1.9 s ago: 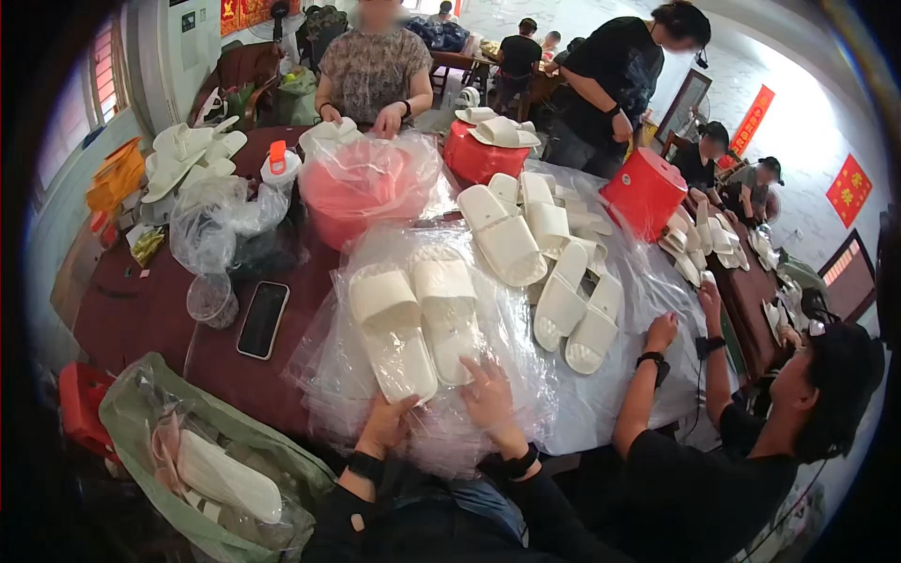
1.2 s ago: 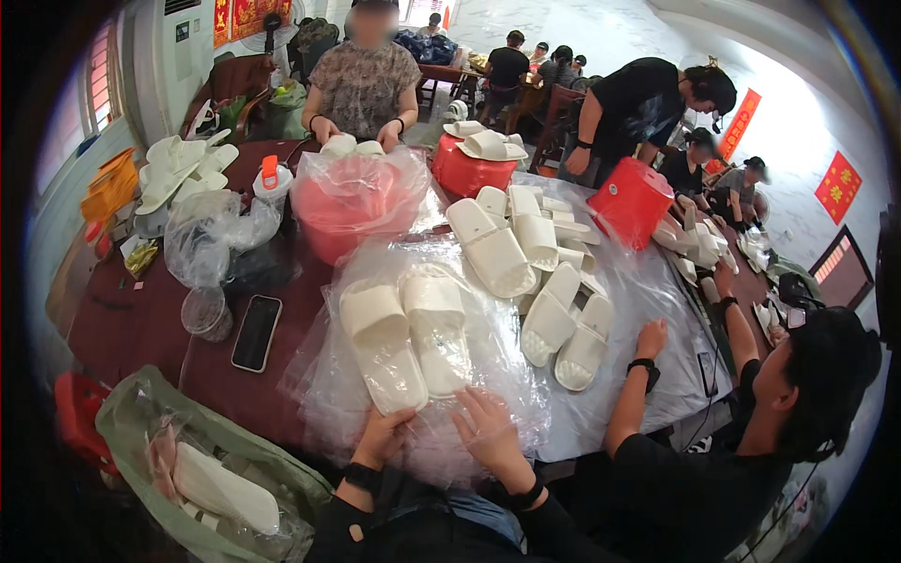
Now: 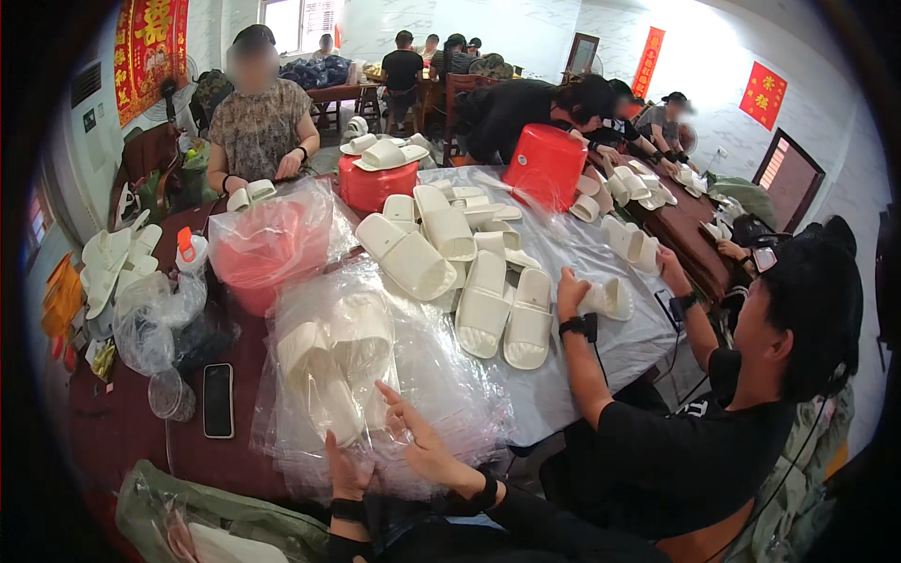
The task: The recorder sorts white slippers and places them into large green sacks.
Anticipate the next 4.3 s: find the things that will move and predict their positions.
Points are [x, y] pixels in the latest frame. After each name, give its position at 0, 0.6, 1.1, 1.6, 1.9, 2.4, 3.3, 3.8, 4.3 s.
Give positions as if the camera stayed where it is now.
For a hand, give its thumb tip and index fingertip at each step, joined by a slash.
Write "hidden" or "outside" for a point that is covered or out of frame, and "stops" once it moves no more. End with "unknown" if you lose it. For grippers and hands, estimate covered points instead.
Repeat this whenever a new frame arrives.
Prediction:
pair of white slippers in a clear bag: [338, 363] [332, 364] [331, 363] [334, 371] [335, 370] [328, 369] [330, 375] [259, 407] [148, 529]
left hand: [330, 429]/[352, 413] [353, 439]/[366, 426] [382, 456]/[368, 429] [360, 449]/[374, 438] [372, 450]/[376, 441] [347, 447]/[361, 434] [352, 444]/[362, 423] [389, 445]/[386, 426] [235, 498]/[225, 481]
right hand: [389, 424]/[384, 421] [378, 433]/[352, 417] [364, 452]/[348, 439] [372, 459]/[358, 435] [382, 457]/[365, 434] [375, 467]/[363, 447] [388, 420]/[389, 385] [419, 407]/[419, 382] [393, 410]/[383, 386]

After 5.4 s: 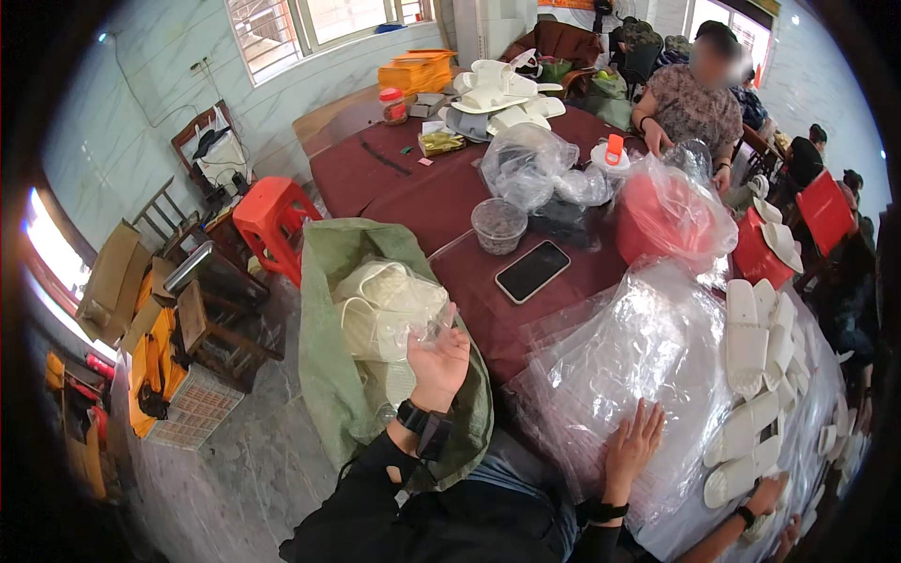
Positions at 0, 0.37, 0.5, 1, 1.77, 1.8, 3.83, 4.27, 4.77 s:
pair of white slippers in a clear bag: [391, 310] [389, 313] [389, 313] [372, 300] [354, 305] [356, 306] [378, 296] stops
stack of clear plastic bags: [626, 377] [626, 377] [626, 377] [626, 377] [626, 377] [626, 377] [653, 394] [658, 381] [675, 371]
left hand: [409, 323]/[436, 305] [529, 396]/[556, 389] [532, 400]/[531, 340] [408, 326]/[395, 300] [343, 289]/[333, 288] [340, 273]/[330, 271] [641, 336]/[657, 294] [648, 311]/[650, 299] [662, 278]/[683, 260]

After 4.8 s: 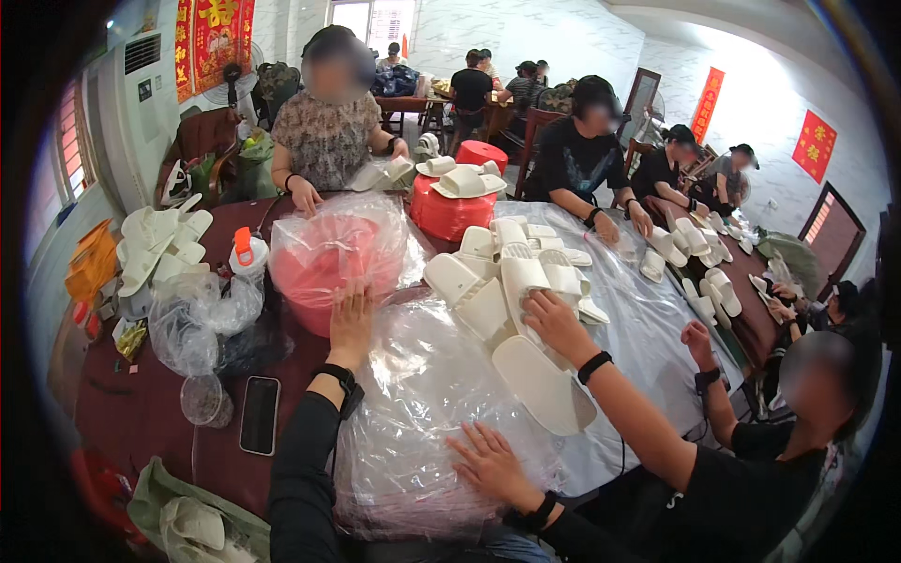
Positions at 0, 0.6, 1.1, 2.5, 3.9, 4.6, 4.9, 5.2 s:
left hand: [367, 315]/[372, 286] [367, 324]/[366, 309] [368, 347]/[360, 321] [346, 311]/[349, 300] [329, 294]/[331, 289] [367, 402]/[363, 366] [394, 467]/[386, 430] [410, 473]/[395, 436]
right hand: [458, 464]/[452, 438] [466, 452]/[453, 424] [493, 419]/[477, 401] [372, 359]/[363, 336] [358, 344]/[362, 332] [389, 395]/[385, 375] [490, 393]/[507, 365] [544, 415]/[567, 387]

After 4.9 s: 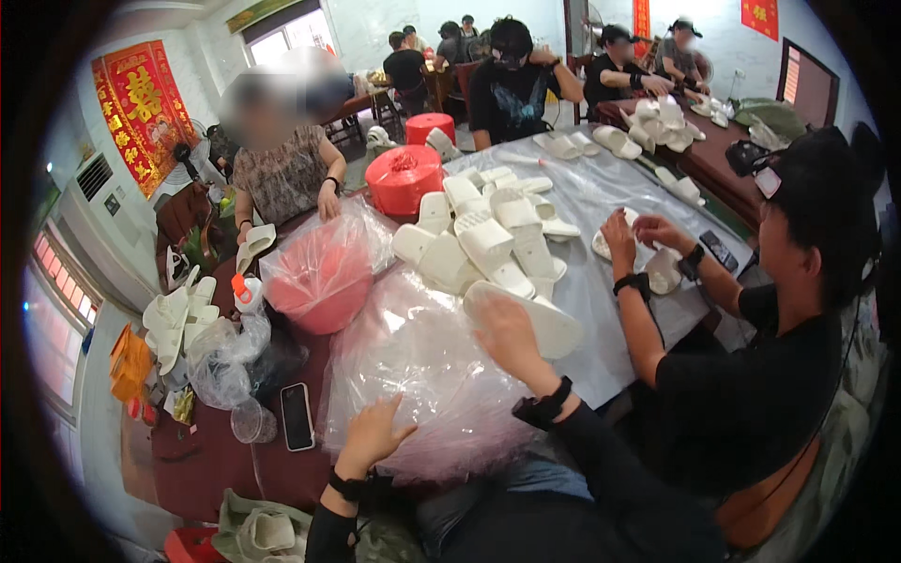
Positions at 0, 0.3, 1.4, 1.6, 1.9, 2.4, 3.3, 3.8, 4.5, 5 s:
pair of white slippers: [532, 318] [516, 319] [562, 277] [543, 277] [519, 299] [527, 317] [510, 257] [499, 242] stops
stack of clear plastic bags: [422, 373] [422, 373] [422, 373] [422, 373] [422, 373] [422, 373] [422, 373] [448, 384] [432, 393] [424, 389]
left hand: [412, 427]/[397, 396] [432, 430]/[410, 400] unknown
right hand: [473, 336]/[478, 306] [543, 343]/[557, 310] [608, 277]/[586, 282] [599, 280]/[571, 283] [570, 308]/[542, 314] [582, 311]/[544, 322] [526, 254]/[539, 230] [500, 266]/[511, 230] [376, 343]/[372, 328] [371, 362]/[364, 343]

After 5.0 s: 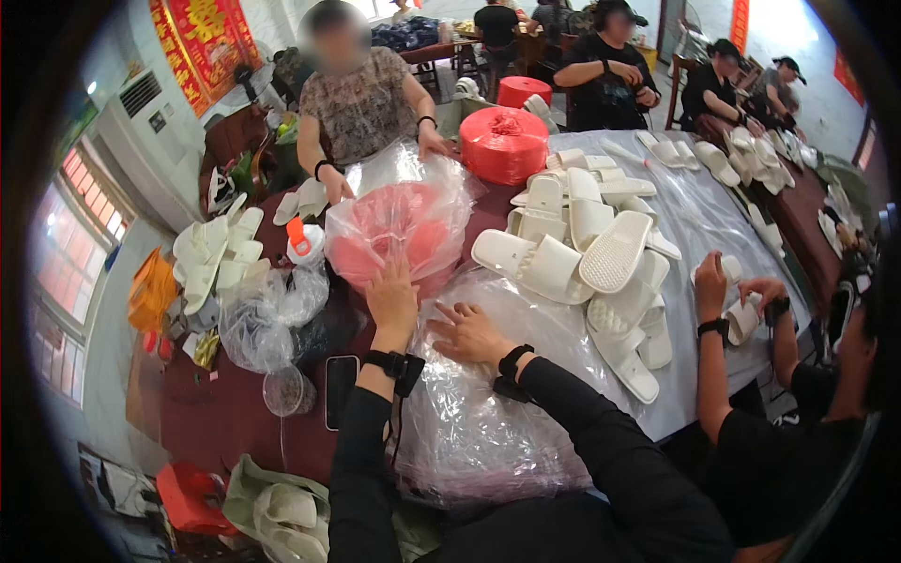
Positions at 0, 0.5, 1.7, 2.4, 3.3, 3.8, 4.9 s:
pair of white slippers: [622, 338] [622, 338] [622, 338] [622, 338] [646, 323] [666, 361] [591, 429]
left hand: [409, 280]/[401, 262] [390, 272]/[393, 265] [392, 276]/[392, 275] [488, 447]/[478, 420] [523, 431]/[510, 404] [513, 453]/[509, 422] [531, 440]/[519, 410]
right hand: [439, 345]/[434, 321] [433, 341]/[432, 319] [421, 337]/[424, 301] [491, 380]/[484, 341] [668, 332]/[664, 314] [717, 362]/[723, 327] [604, 441]/[605, 394]

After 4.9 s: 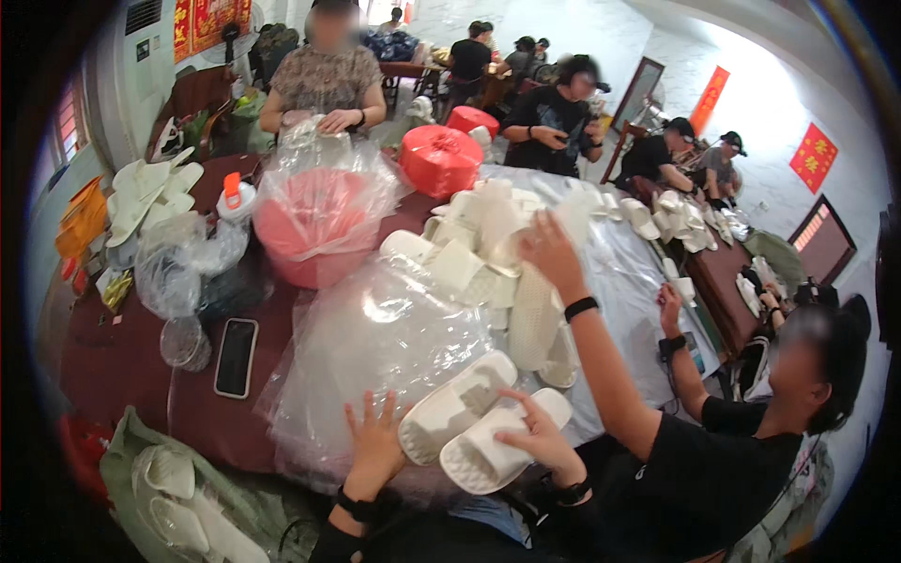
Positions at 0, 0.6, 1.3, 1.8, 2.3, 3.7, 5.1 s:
pair of white slippers: [481, 424] [472, 420] [468, 454] [461, 480] [485, 458] [490, 427] [494, 418]
left hand: [419, 437]/[408, 405] [411, 434]/[404, 402] [415, 436]/[405, 402] [413, 417]/[415, 391] [415, 424]/[414, 397] [454, 458]/[440, 420] [460, 449]/[466, 409]
right hand: [496, 439]/[498, 392] [472, 451]/[470, 403] [503, 467]/[483, 456] [486, 460]/[467, 476] [509, 437]/[491, 453] [523, 438]/[492, 418] [517, 435]/[485, 420]

